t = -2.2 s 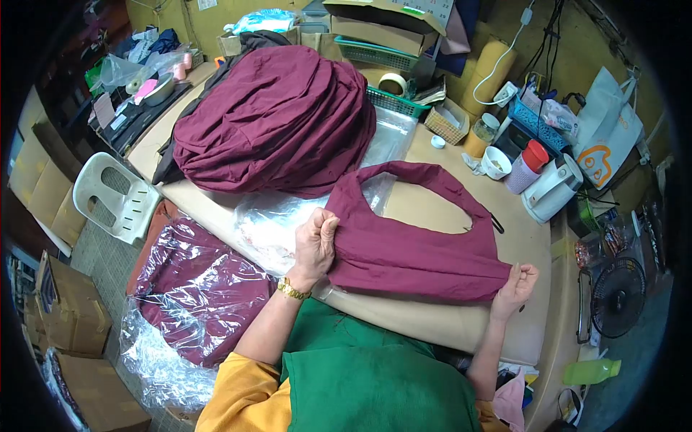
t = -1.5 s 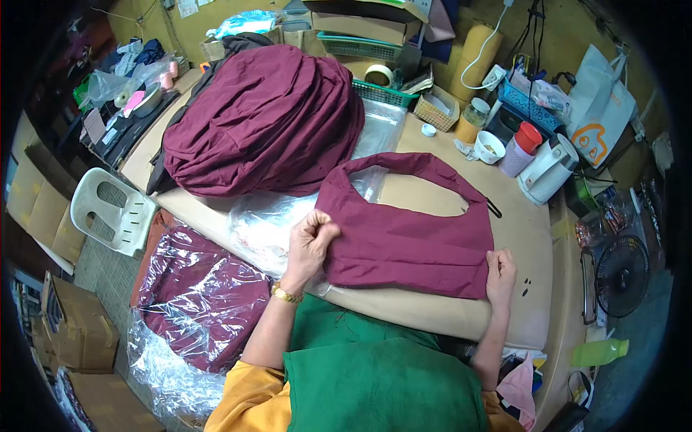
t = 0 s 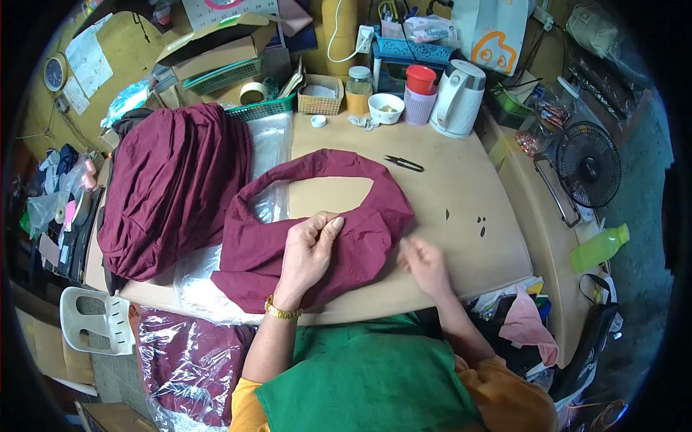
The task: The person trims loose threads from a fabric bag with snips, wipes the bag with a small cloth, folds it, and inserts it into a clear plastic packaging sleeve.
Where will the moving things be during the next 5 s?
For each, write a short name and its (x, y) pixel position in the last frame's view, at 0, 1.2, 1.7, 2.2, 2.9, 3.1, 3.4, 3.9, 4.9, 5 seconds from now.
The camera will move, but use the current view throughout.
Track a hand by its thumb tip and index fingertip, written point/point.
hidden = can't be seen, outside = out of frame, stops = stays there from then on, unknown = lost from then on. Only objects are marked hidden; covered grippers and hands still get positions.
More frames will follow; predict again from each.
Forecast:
maroon fabric shoulder bag: (341, 248) (309, 243) (311, 244) (298, 240) (297, 249) (293, 251) (294, 249) (332, 253) (292, 252) (292, 251)
left hand: (342, 224)/(344, 223) (373, 253)/(362, 262) (376, 285)/(374, 272) (350, 239)/(348, 243) (368, 263)/(362, 266) (370, 257)/(360, 255) (359, 258)/(361, 256) (335, 213)/(336, 228) (363, 233)/(359, 233) (364, 233)/(361, 234)
right hand: (406, 240)/(406, 247) (368, 276)/(373, 266) (375, 277)/(383, 274) (384, 288)/(406, 286) (385, 245)/(395, 262) (379, 245)/(390, 259) (380, 249)/(386, 254) (391, 264)/(393, 275) (389, 268)/(401, 273) (387, 269)/(399, 273)

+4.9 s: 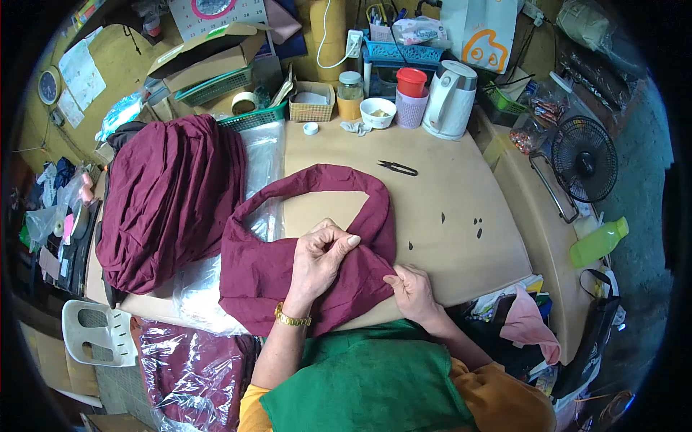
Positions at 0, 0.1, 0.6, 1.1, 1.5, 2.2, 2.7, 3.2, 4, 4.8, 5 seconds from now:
maroon fabric shoulder bag: (287, 262) (287, 262) (287, 262) (334, 251) (327, 251) (333, 243) (336, 237) (327, 240) (332, 252) (351, 257) (349, 254)
left hand: (357, 242)/(353, 242) (358, 241)/(355, 242) (363, 246)/(355, 242) (347, 305)/(331, 261) (235, 281)/(236, 285) (227, 257)/(234, 266) (265, 310)/(245, 291) (265, 296)/(250, 290) (269, 288)/(258, 280) (255, 284)/(241, 292) (254, 281)/(245, 289)
right hand: (384, 275)/(397, 279) (383, 276)/(395, 279) (391, 279)/(400, 282) (384, 254)/(397, 245) (404, 223)/(415, 222) (420, 196)/(433, 214) (434, 256)/(438, 255) (427, 250)/(438, 228) (419, 254)/(422, 239) (441, 218)/(438, 225) (430, 252)/(432, 252)

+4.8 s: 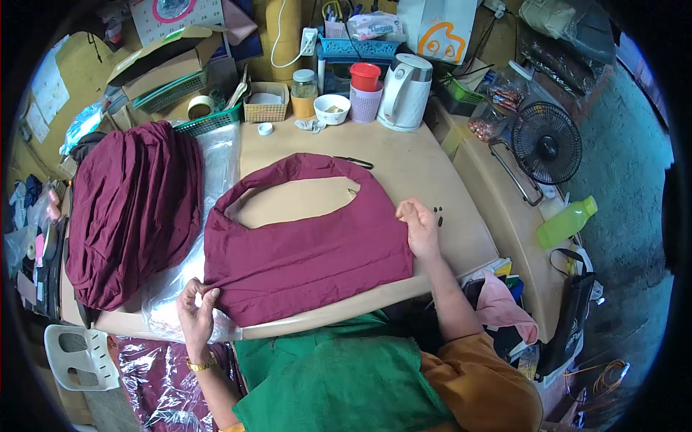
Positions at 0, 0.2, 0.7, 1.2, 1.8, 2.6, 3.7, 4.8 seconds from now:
maroon fabric shoulder bag: (308, 254) (306, 252) (271, 233) (278, 243) (307, 234) (295, 240) (296, 228) (310, 255)
left hand: (217, 289)/(205, 299) (216, 286)/(208, 295) (321, 266)/(311, 245) (353, 249)/(356, 241) (232, 280)/(190, 255) (237, 294)/(221, 264) (276, 267)/(253, 236) (322, 273)/(301, 237)
right hand: (398, 208)/(395, 215) (389, 243)/(391, 243) (361, 254)/(371, 249) (368, 251)/(378, 245) (388, 211)/(391, 213) (390, 245)/(394, 228) (331, 249)/(333, 212) (321, 138)/(312, 133)

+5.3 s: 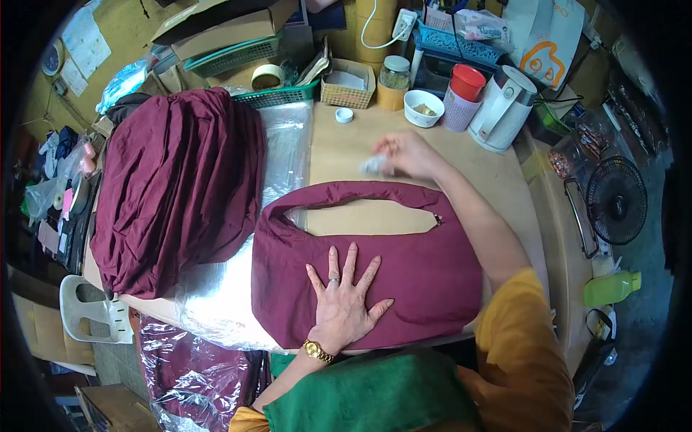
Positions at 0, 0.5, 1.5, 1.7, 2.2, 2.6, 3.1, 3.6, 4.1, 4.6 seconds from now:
maroon fabric shoulder bag: (378, 275) (378, 275) (378, 275) (378, 275) (378, 275) (378, 275) (378, 275) (362, 296) (361, 301) (378, 298)
small white wiping cloth: (375, 165) (359, 237) (345, 132) (343, 118) (378, 256) (376, 244) (367, 250) (375, 281) stops
left hand: (391, 302)/(377, 259) (391, 302)/(377, 260) (389, 302)/(376, 259) (389, 305)/(381, 263) (393, 324)/(381, 277) (395, 324)/(381, 277) (376, 309)/(363, 271) (324, 289)/(318, 263) (326, 292)/(317, 265) (330, 297)/(330, 269)
right hand: (384, 166)/(379, 161) (377, 242)/(373, 239) (337, 111)/(338, 114) (345, 107)/(346, 110) (390, 266)/(387, 263) (381, 263)/(377, 257) (374, 270)/(375, 269) (345, 245)/(343, 242) (322, 245)/(326, 245) (316, 171)/(323, 176)

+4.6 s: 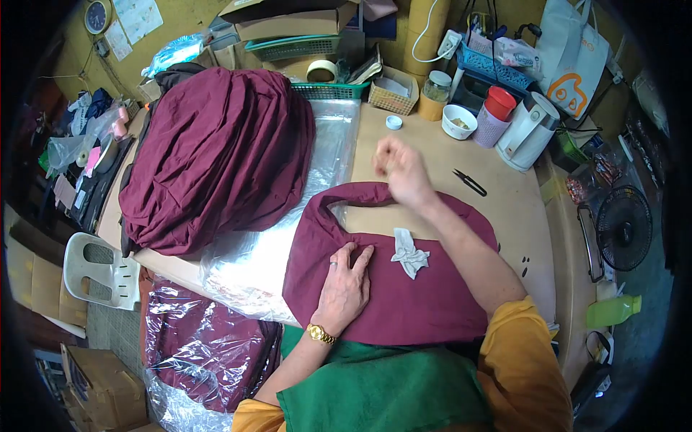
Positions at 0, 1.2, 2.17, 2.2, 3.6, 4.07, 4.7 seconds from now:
small white wiping cloth: (409, 255) (385, 236) (403, 240) (410, 241) (429, 235) (418, 252) (411, 250)
left hand: (363, 274)/(369, 247) (421, 302)/(415, 264) (421, 301)/(414, 263) (422, 301)/(414, 263) (389, 288)/(393, 261) (390, 284)/(397, 257) (388, 282)/(392, 254)
right hand: (373, 154)/(379, 159) (397, 246)/(391, 240) (411, 248)/(407, 241) (414, 249)/(410, 242) (429, 234)/(427, 233) (426, 253)/(424, 252) (416, 251)/(415, 252)

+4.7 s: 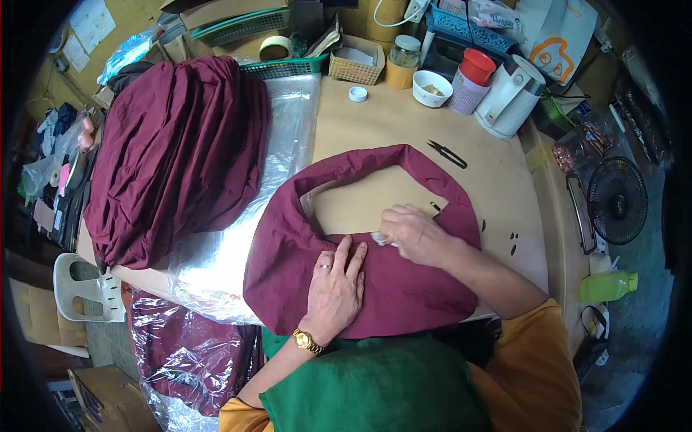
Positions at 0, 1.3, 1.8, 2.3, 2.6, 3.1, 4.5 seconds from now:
maroon fabric shoulder bag: (376, 272) hidden (375, 276) (372, 289) (363, 268) (367, 274) (366, 274)
small white wiping cloth: (382, 239) (367, 238) (368, 242) (369, 244) (328, 189) (335, 170) (315, 196)
right hand: (389, 237)/(387, 238) (383, 235)/(381, 236) (379, 241)/(378, 240) (364, 240)/(367, 235) (325, 191)/(328, 189) (330, 164)/(329, 165) (318, 194)/(324, 198)

